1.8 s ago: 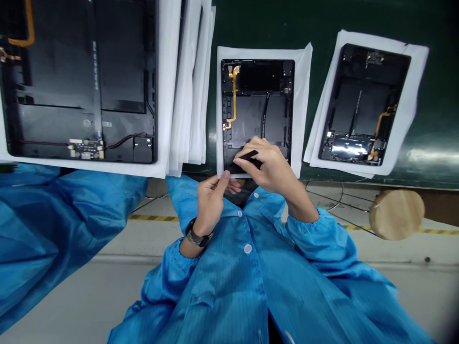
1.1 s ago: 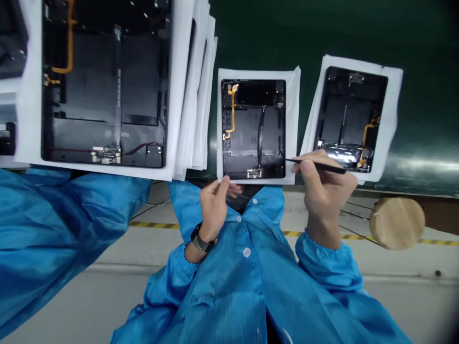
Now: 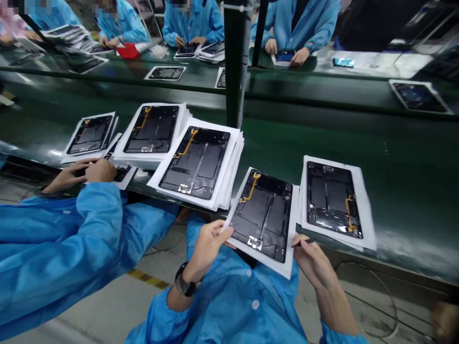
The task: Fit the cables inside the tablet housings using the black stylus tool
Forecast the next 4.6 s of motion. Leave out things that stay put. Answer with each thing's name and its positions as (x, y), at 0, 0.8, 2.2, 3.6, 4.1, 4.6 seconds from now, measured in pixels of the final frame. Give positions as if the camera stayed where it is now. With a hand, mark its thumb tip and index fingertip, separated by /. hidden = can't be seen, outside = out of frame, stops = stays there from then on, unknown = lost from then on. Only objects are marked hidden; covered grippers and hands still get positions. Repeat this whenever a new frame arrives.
black stylus tool: (301, 242) (379, 132) (348, 151) (394, 234) hidden hidden
black tablet housing on white sheet: (262, 214) (285, 149) (193, 159) stops
black tablet housing on white sheet: (333, 199) (333, 199) (333, 199) (330, 199) (338, 199) (315, 196)
left hand: (236, 228)/(237, 229) (207, 167)/(212, 169) (163, 197)/(163, 195) (305, 219)/(307, 229) (320, 211)/(306, 211) (297, 219)/(292, 220)
right hand: (300, 239)/(295, 245) (353, 130)/(353, 131) (336, 145)/(331, 153) (382, 232)/(382, 235) unknown

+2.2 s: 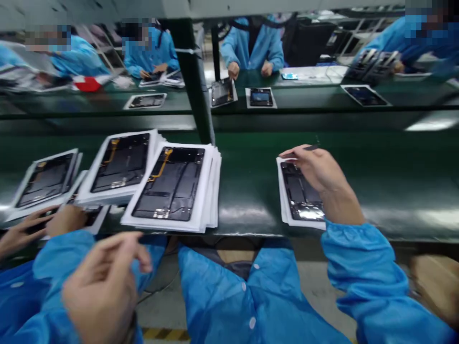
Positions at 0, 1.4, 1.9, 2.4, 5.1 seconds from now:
black stylus tool: (301, 151) (358, 211) hidden hidden (244, 158)
black tablet housing on white sheet: (303, 193) (305, 192) (311, 190) (291, 193) (255, 198)
left hand: (139, 234)/(139, 231) (289, 216)/(292, 225) (298, 205)/(287, 208) (280, 219)/(277, 220) (235, 223)/(233, 211)
right hand: (292, 148)/(290, 154) (348, 211)/(350, 214) unknown

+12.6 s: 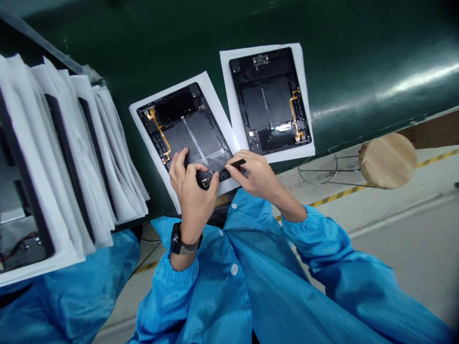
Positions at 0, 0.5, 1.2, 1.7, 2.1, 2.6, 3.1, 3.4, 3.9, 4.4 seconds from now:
black stylus tool: (233, 165) (231, 163) (232, 158) (235, 154) (236, 152) (236, 152) (237, 154) (239, 154) hidden hidden
black tablet housing on white sheet: (186, 135) (185, 135) (186, 136) (187, 136) (188, 136) (188, 136) (187, 135) (189, 136) (201, 137) (194, 140)
left hand: (214, 174)/(207, 174) (214, 174)/(208, 175) (214, 174)/(208, 175) (215, 173)/(206, 174) (214, 173)/(205, 175) (220, 163)/(208, 159) (221, 162)/(212, 155) (221, 162)/(212, 155) (221, 156)/(210, 141) (211, 164)/(204, 156)
right hand: (227, 167)/(228, 173) (224, 166)/(225, 172) (226, 160)/(231, 169) (228, 157)/(232, 165) (230, 155)/(234, 163) (229, 156)/(232, 164) (232, 155)/(233, 162) (233, 155)/(233, 162) unknown

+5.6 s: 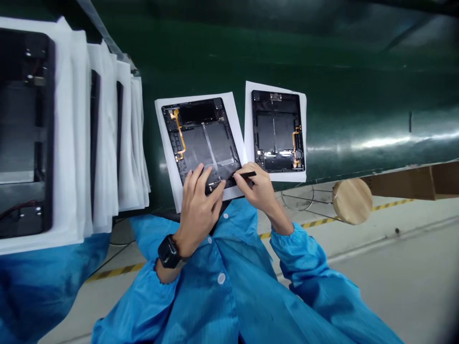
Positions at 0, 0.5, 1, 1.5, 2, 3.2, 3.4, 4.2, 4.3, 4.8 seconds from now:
black stylus tool: (243, 176) (244, 176) (250, 175) (237, 186) (213, 181) (220, 183) stops
left hand: (218, 195)/(228, 182) (218, 194)/(222, 177) (187, 212)/(184, 211) (188, 206)/(191, 205) (180, 196)/(184, 198) (185, 194)/(184, 201) stops
right hand: (237, 175)/(235, 182) (236, 176)/(234, 182) (239, 176)/(237, 182) (227, 186)/(225, 192) (205, 182)/(205, 189) (213, 184)/(213, 190) stops

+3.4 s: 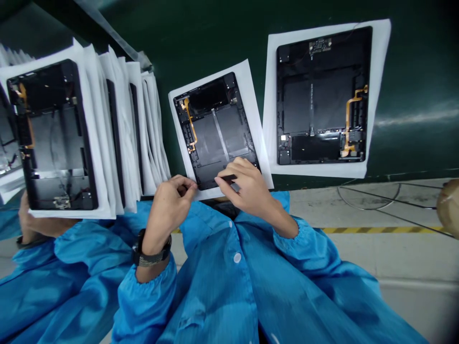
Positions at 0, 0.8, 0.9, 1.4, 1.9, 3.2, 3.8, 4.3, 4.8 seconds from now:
black stylus tool: (226, 178) (227, 179) (228, 180) (227, 178) (225, 178) (209, 178) stops
left hand: (197, 186)/(197, 191) (199, 186)/(196, 191) (199, 185)/(197, 192) (196, 185)/(195, 191) (198, 182)/(194, 187) (194, 192)/(194, 192) (194, 193)/(196, 193) (196, 195)/(200, 184) (194, 193)/(193, 182)
right hand: (217, 179)/(219, 184) (219, 180)/(221, 186) (219, 181)/(221, 186) (219, 179)/(221, 185) (216, 178)/(217, 184) (199, 179)/(204, 186) (200, 177)/(204, 186) (202, 176)/(207, 188) (198, 178)/(202, 186)

